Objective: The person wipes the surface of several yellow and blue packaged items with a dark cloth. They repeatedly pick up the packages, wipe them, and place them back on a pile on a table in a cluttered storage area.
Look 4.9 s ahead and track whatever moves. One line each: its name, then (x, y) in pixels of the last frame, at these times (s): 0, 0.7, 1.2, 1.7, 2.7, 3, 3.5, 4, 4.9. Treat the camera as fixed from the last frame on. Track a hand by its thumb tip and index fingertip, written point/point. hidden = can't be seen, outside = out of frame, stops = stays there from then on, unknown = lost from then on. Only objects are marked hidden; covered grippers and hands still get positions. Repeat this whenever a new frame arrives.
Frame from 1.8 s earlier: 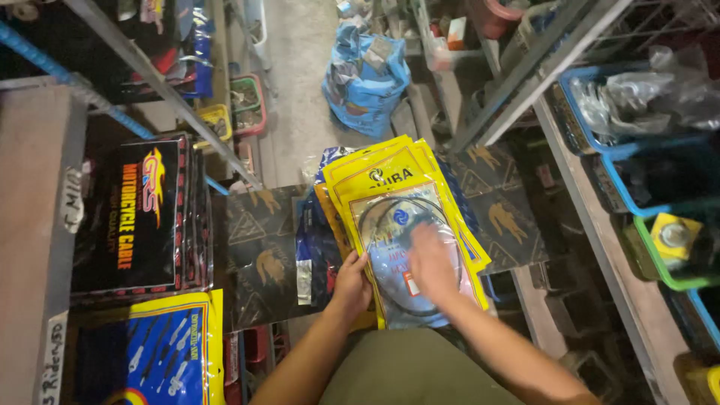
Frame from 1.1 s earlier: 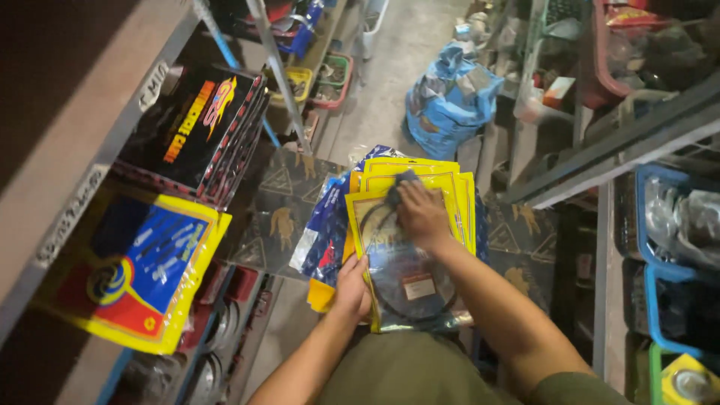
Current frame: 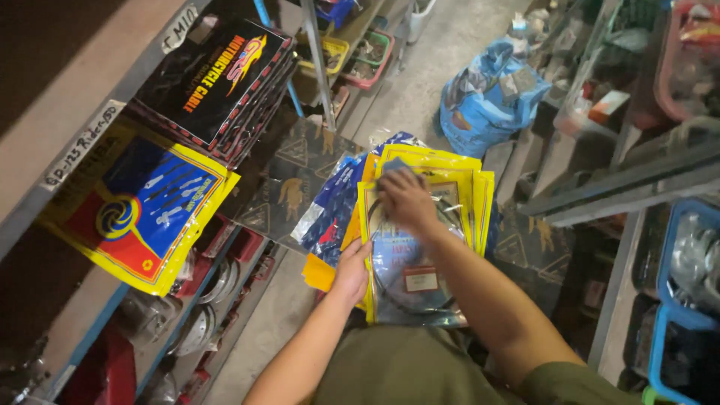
dark blue-grey cloth: (395, 170) (395, 202) (452, 229) (460, 236) (379, 179) (436, 163) (456, 225) (396, 219) (467, 203)
yellow and blue Mishiba cable package: (414, 254) (413, 247) (402, 239) (409, 237) (411, 236) (416, 235) (421, 237) (424, 236) (410, 234)
left hand: (369, 242)/(372, 235) (369, 211)/(373, 213) (369, 205)/(373, 206) (373, 212)/(377, 212) (356, 227)/(362, 223) (366, 226)/(367, 221) (371, 222)/(381, 221) (378, 206)/(387, 217) (371, 209)/(379, 213)
right hand: (379, 195)/(378, 181) (369, 227)/(376, 206) (417, 241)/(435, 228) (424, 246)/(442, 233) (375, 211)/(367, 191) (423, 189)/(423, 168) (427, 248)/(440, 227) (370, 246)/(381, 223) (439, 223)/(450, 202)

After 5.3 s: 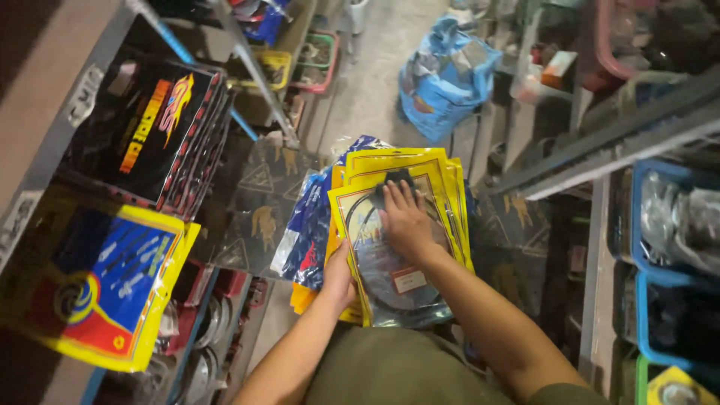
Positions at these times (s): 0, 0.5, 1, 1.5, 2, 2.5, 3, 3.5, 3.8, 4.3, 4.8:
dark blue-grey cloth: (398, 179) (364, 244) (428, 201) (469, 241) (391, 269) (451, 213) (387, 192) (406, 199) (474, 198) (417, 218) (369, 213)
yellow and blue Mishiba cable package: (395, 247) (407, 247) (402, 245) (405, 241) (393, 241) (393, 240) (397, 255) (420, 265) (422, 251) (412, 244) (398, 241)
left hand: (345, 239)/(355, 240) (327, 239)/(349, 244) (360, 237)/(373, 237) (362, 220)/(365, 232) (347, 215)/(357, 225) (354, 222)/(357, 233) (342, 235)/(361, 233) (388, 242)/(391, 219) (375, 233)/(347, 223) (365, 220)/(359, 210) (352, 212)/(352, 206)
right hand: (382, 212)/(384, 187) (366, 284)/(353, 260) (416, 236)/(415, 212) (434, 256)/(457, 239) (363, 300)/(374, 275) (426, 236)/(439, 214) (368, 224)/(376, 200) (403, 230)/(395, 181) (449, 210)/(451, 195) (400, 243)/(405, 220) (359, 233)/(369, 212)

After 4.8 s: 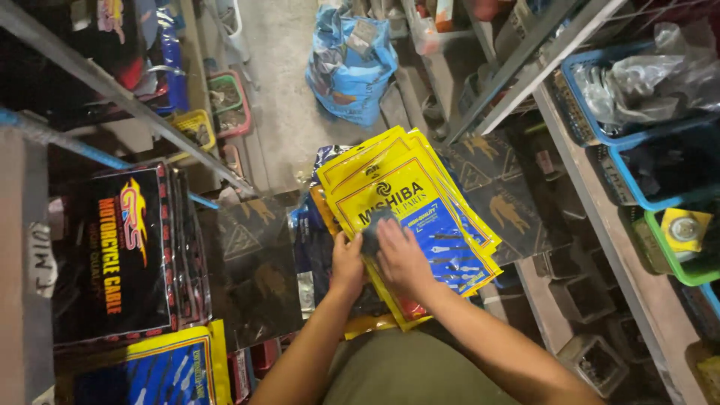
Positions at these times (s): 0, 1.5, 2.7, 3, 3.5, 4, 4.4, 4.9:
dark blue-grey cloth: (378, 228) (354, 220) (414, 196) (379, 234) (441, 213) (427, 159) (371, 185) (358, 225)
left hand: (358, 235)/(354, 230) (355, 247)/(355, 240) (359, 230)/(362, 226) (353, 228)/(356, 227) (361, 230)/(363, 231) (363, 238)/(366, 239) (359, 238)/(363, 235) (331, 247)/(362, 236)
right hand: (379, 251)/(377, 227) (375, 248)/(350, 240) (399, 221)/(396, 201) (375, 270)/(367, 249) (437, 239)/(431, 217) (420, 185)/(416, 163) (374, 211)/(361, 197) (372, 254)/(356, 245)

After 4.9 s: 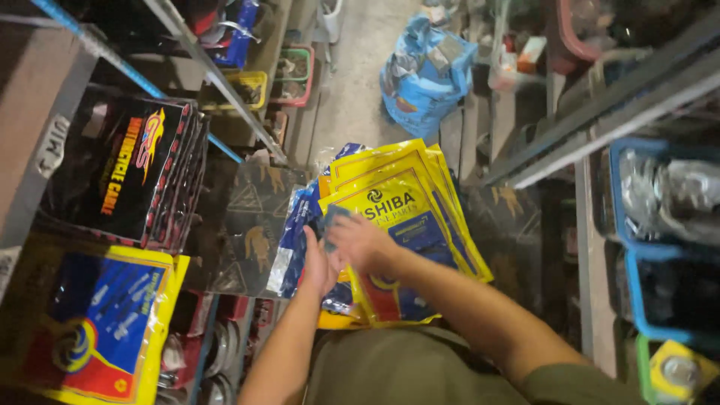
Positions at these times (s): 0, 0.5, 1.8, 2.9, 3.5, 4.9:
dark blue-grey cloth: (336, 218) (401, 175) (417, 175) (440, 178) (385, 253) (360, 188)
left hand: (303, 227)/(339, 230) (336, 225)/(340, 224) (334, 231)/(337, 232) (339, 235)/(345, 237) (339, 220)/(343, 220) (313, 234)/(335, 238)
right hand: (336, 250)/(326, 236) (380, 192)/(389, 173) (399, 195)/(409, 173) (416, 196)/(425, 177) (369, 288)/(369, 260) (345, 216)/(339, 194)

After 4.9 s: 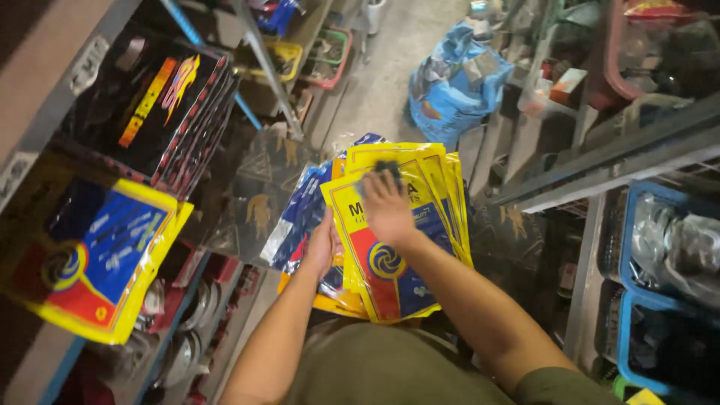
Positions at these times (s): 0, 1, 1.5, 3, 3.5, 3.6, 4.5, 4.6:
dark blue-grey cloth: (384, 173) (427, 194) (413, 260) hidden hidden hidden (289, 262) (289, 262)
yellow and blue Mishiba cable package: (394, 242) (391, 231) (395, 233) (119, 277) (117, 267) (108, 263) (87, 260) (65, 235)
left hand: (328, 210)/(348, 219) (324, 202)/(343, 209) (357, 233)/(353, 221) (119, 335)/(116, 320) (120, 326)/(121, 319) (97, 322)/(100, 315) (143, 313)/(168, 341) (188, 287)/(203, 292)
right hand: (364, 198)/(362, 175) (400, 208)/(414, 190) (383, 279)/(398, 259) (146, 247)/(148, 225) (163, 241)/(165, 216) (145, 224)/(137, 197) (137, 205)/(130, 194) (185, 211)/(180, 194)

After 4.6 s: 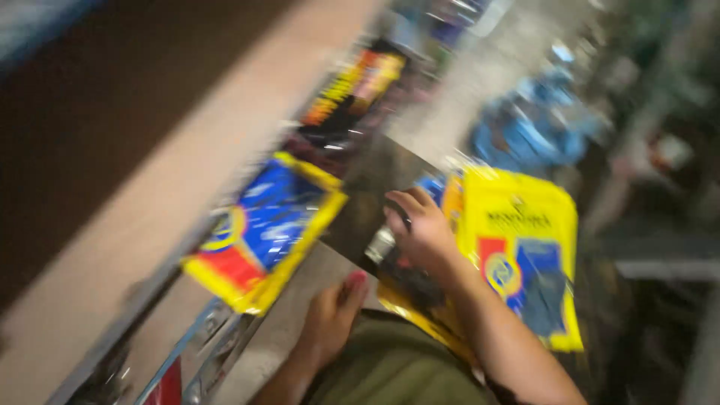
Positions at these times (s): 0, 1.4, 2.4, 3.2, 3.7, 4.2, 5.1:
dark blue-grey cloth: (543, 301) (525, 208) (523, 301) (487, 200) (568, 221) (551, 221) (542, 232)
yellow and blue Mishiba cable package: (520, 264) (523, 261) (511, 256) (500, 262) (517, 274) (526, 276) (512, 263)
left hand: (362, 291)/(364, 299) (453, 253)/(449, 237) (446, 250)/(450, 241) (424, 257)/(438, 251) (453, 260)/(444, 245) (459, 263)/(456, 251) (449, 244)/(443, 244)
right hand: (389, 216)/(388, 198) (475, 233)/(480, 215) (484, 311)/(512, 305) (452, 224)/(450, 214) (536, 235)/(545, 221) (505, 242)/(517, 224) (500, 247)/(517, 233)

